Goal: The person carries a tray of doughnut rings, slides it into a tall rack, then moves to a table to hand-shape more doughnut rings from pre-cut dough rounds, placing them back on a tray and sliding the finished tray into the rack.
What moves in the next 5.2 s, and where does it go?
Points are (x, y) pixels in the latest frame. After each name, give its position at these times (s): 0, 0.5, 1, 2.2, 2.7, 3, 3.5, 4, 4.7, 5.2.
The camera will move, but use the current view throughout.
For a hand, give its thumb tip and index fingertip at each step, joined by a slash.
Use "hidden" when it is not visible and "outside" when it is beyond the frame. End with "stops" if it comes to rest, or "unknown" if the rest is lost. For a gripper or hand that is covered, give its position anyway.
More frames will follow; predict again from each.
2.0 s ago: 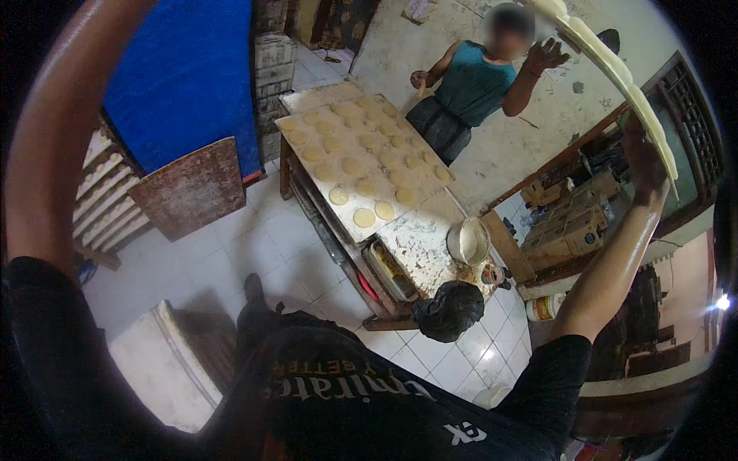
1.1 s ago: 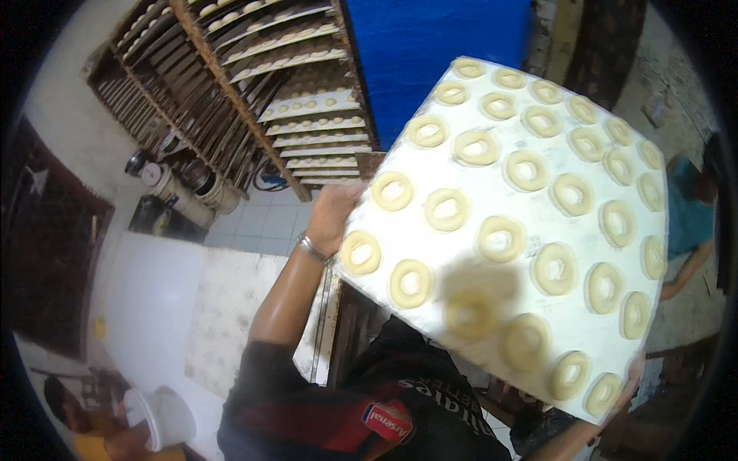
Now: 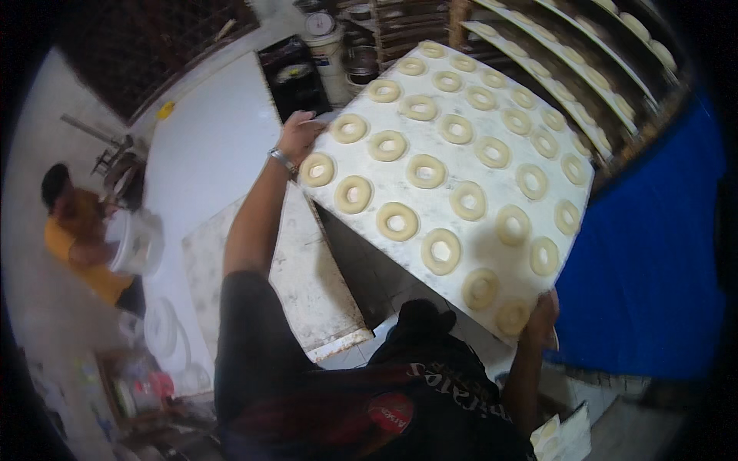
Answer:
white tray of doughnut rings: (450, 179) (447, 154) (453, 123) (430, 158) (439, 150) (458, 155) (463, 146) (464, 150) (531, 70) (531, 70)
left hand: (312, 110)/(345, 119) (315, 110)/(339, 118) (317, 114)/(339, 117) (325, 111)/(341, 113) (363, 139)/(372, 137) (387, 116)/(394, 114) (386, 94)/(393, 98) (400, 107)/(413, 116) (362, 233)/(387, 230) (415, 259)/(425, 257)
right hand: (540, 289)/(534, 276) (529, 290)/(526, 278) (513, 312)/(516, 297) (529, 292)/(518, 272) (501, 266)/(506, 261) (516, 229)/(513, 225) (526, 201)/(516, 197) (526, 220)/(520, 218) (389, 278)/(405, 297) (421, 357)/(423, 350)

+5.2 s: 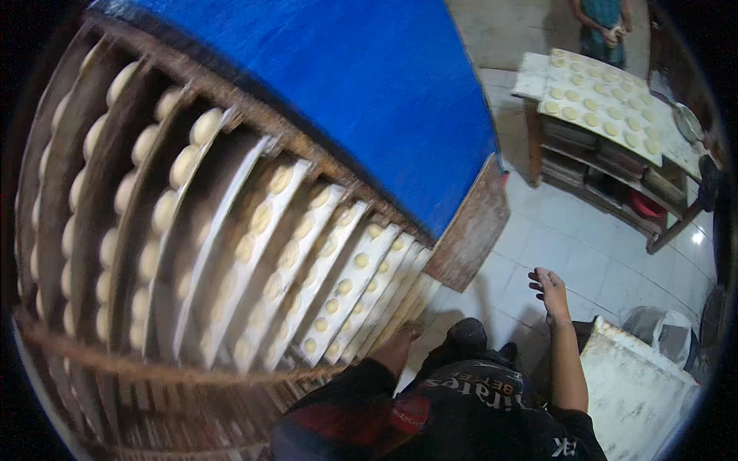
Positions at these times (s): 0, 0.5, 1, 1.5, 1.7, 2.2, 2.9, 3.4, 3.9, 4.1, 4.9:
dough round: (653, 146) (653, 146) (626, 155) (614, 103) (605, 120) (611, 149) (636, 142) (663, 141) (656, 130) (659, 129) (685, 142)
left hand: (444, 317)/(439, 308) (461, 214)/(459, 213) (570, 132)/(569, 132) (615, 109)/(607, 115) (603, 128)/(597, 128) (609, 157)/(602, 163) (618, 136)/(625, 159) (653, 124)/(663, 150) (651, 111)/(663, 142) (649, 107)/(663, 136) (680, 120)/(688, 146)
right hand: (537, 269)/(529, 271) (563, 203)/(569, 212) (626, 154)/(632, 156) (616, 104)/(612, 102) (605, 124)/(598, 119) (609, 157)/(602, 155) (642, 145)/(627, 145) (654, 131)/(656, 149) (647, 106)/(645, 137) (656, 102)/(652, 130) (685, 133)/(676, 153)

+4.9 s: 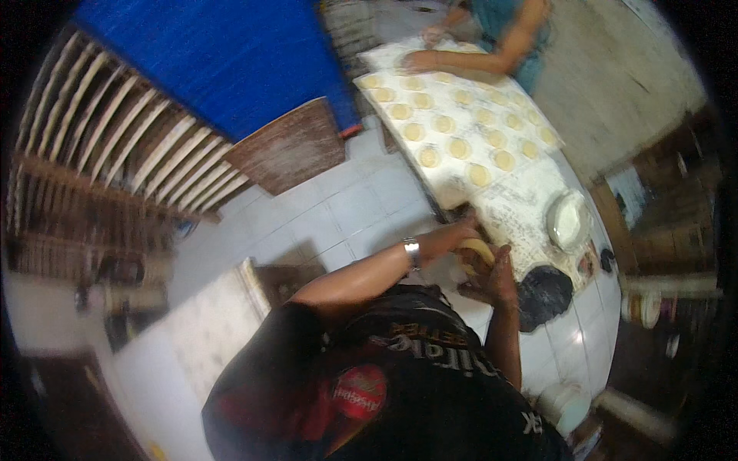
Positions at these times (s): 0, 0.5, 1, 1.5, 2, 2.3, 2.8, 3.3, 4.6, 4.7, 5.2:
dough round: (476, 255) (472, 219) (453, 190) stops
dough round: (430, 157) (430, 157) (430, 157) (430, 165) (453, 210) (427, 211) (397, 201) (422, 204) (434, 162) stops
dough round: (479, 175) (479, 175) (479, 175) (479, 175) (479, 175) (479, 175) (479, 175) (479, 175) (479, 174) (476, 177) (497, 198)
left hand: (479, 232)/(477, 261) (451, 228)/(456, 226) (427, 202)/(421, 203) (426, 171)/(426, 161) (445, 208)/(444, 203) (421, 200)/(421, 191) (397, 176)/(400, 196) (419, 174)/(423, 198) (433, 167)/(433, 156) (426, 160)/(429, 149) (492, 195)/(490, 190)
right hand: (491, 249)/(468, 253) (473, 222)/(465, 219) (464, 212)/(467, 219) (457, 203)/(467, 206) (452, 213)/(451, 203) (421, 216)/(424, 208) (397, 205)/(399, 201) (440, 172)/(426, 197) (477, 180)/(486, 174) (474, 183)/(483, 181) (495, 203)/(498, 199)

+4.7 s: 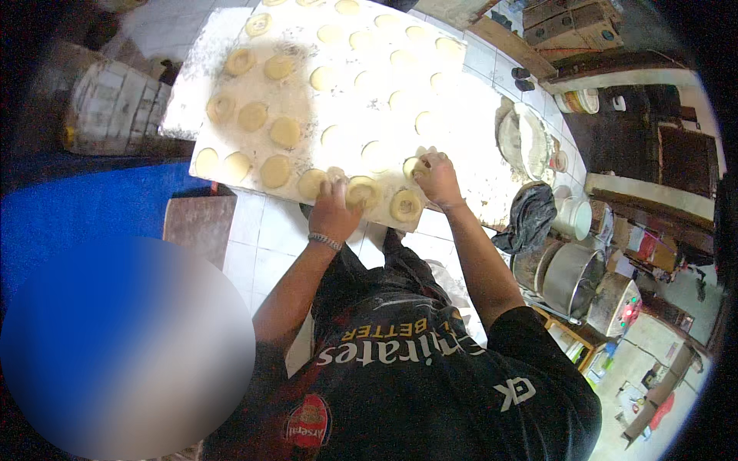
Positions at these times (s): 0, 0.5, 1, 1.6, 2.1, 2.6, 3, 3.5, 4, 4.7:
dough round: (415, 168) (476, 216) (452, 247) (427, 288) (478, 289) (487, 255) (423, 171) (419, 163) stops
dough round: (376, 156) (376, 156) (376, 156) (376, 156) (376, 156) (376, 156) (376, 156) (378, 160) (459, 213) (437, 270)
left hand: (353, 199)/(342, 181) (472, 218)/(461, 204) (437, 244)/(429, 234) (391, 252)/(419, 255) (477, 257)/(476, 268) (480, 241)/(484, 247) (419, 179)/(405, 180) (371, 159)/(369, 150) (438, 214)/(432, 202) (430, 272)/(426, 259)
right hand: (413, 171)/(418, 158) (473, 213)/(471, 201) (444, 252)/(447, 242) (431, 295)/(425, 289) (503, 265)/(477, 276) (485, 274)/(480, 265) (435, 171)/(432, 167) (429, 163)/(436, 156) (464, 225)/(457, 210) (436, 273)/(439, 260)

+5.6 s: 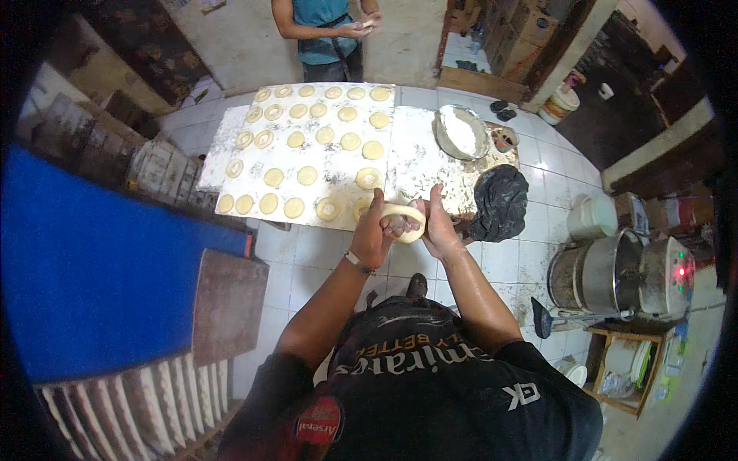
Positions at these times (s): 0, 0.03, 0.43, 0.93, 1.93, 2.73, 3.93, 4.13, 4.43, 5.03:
dough round: (402, 222) (402, 222) (400, 213) (346, 176) (335, 176) stops
dough round: (307, 175) (307, 175) (307, 175) (307, 175) (354, 189) (300, 251) (298, 180) stops
dough round: (294, 207) (294, 207) (294, 207) (294, 207) (294, 207) hidden hidden (293, 209) (288, 211) (317, 267)
left hand: (381, 199)/(399, 217) (381, 196)/(400, 214) (377, 191)/(395, 208) (330, 192)/(338, 193) (349, 192)/(340, 186) (260, 230)/(292, 231) (291, 187)/(288, 189) (290, 205)/(282, 200) (288, 212)/(283, 212) (311, 269)/(311, 265)
right hand: (422, 187)/(404, 222) (427, 185)/(407, 220) (401, 172)/(393, 205) (355, 175)/(354, 177) (356, 193)/(355, 188) (302, 260)/(304, 249) (309, 174)/(310, 176) (318, 168)/(318, 165) (292, 201)/(293, 194) (322, 267)/(320, 250)

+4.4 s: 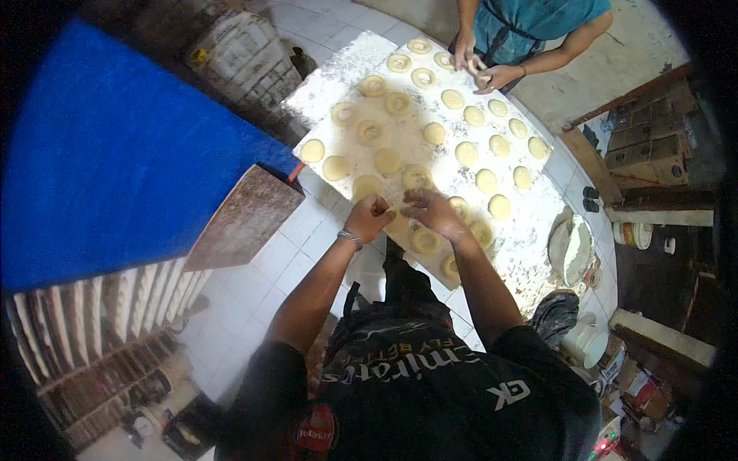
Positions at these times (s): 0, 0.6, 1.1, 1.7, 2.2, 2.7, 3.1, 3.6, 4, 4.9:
dough round: (390, 216) (398, 327) (454, 334) (487, 338) (449, 295) (390, 206) stops
dough round: (367, 188) (367, 188) (367, 188) (367, 188) (367, 188) (367, 188) (367, 191) (468, 326) (493, 346) (485, 351)
left hand: (388, 216)/(382, 210) (394, 326)/(393, 317) (444, 323)/(445, 321) (482, 324)/(486, 329) (447, 281)/(446, 293) (388, 218)/(378, 217) (372, 233)/(361, 228) (464, 330)/(460, 322) (486, 339)/(486, 338) (474, 345)/(484, 346)
right hand: (403, 212)/(406, 199) (402, 325)/(410, 305) (451, 338)/(453, 326) (495, 312)/(480, 324) (451, 286)/(444, 284) (413, 205)/(413, 203) (367, 196)/(368, 180) (466, 326)/(459, 313) (490, 348)/(492, 336) (492, 312)/(463, 319)

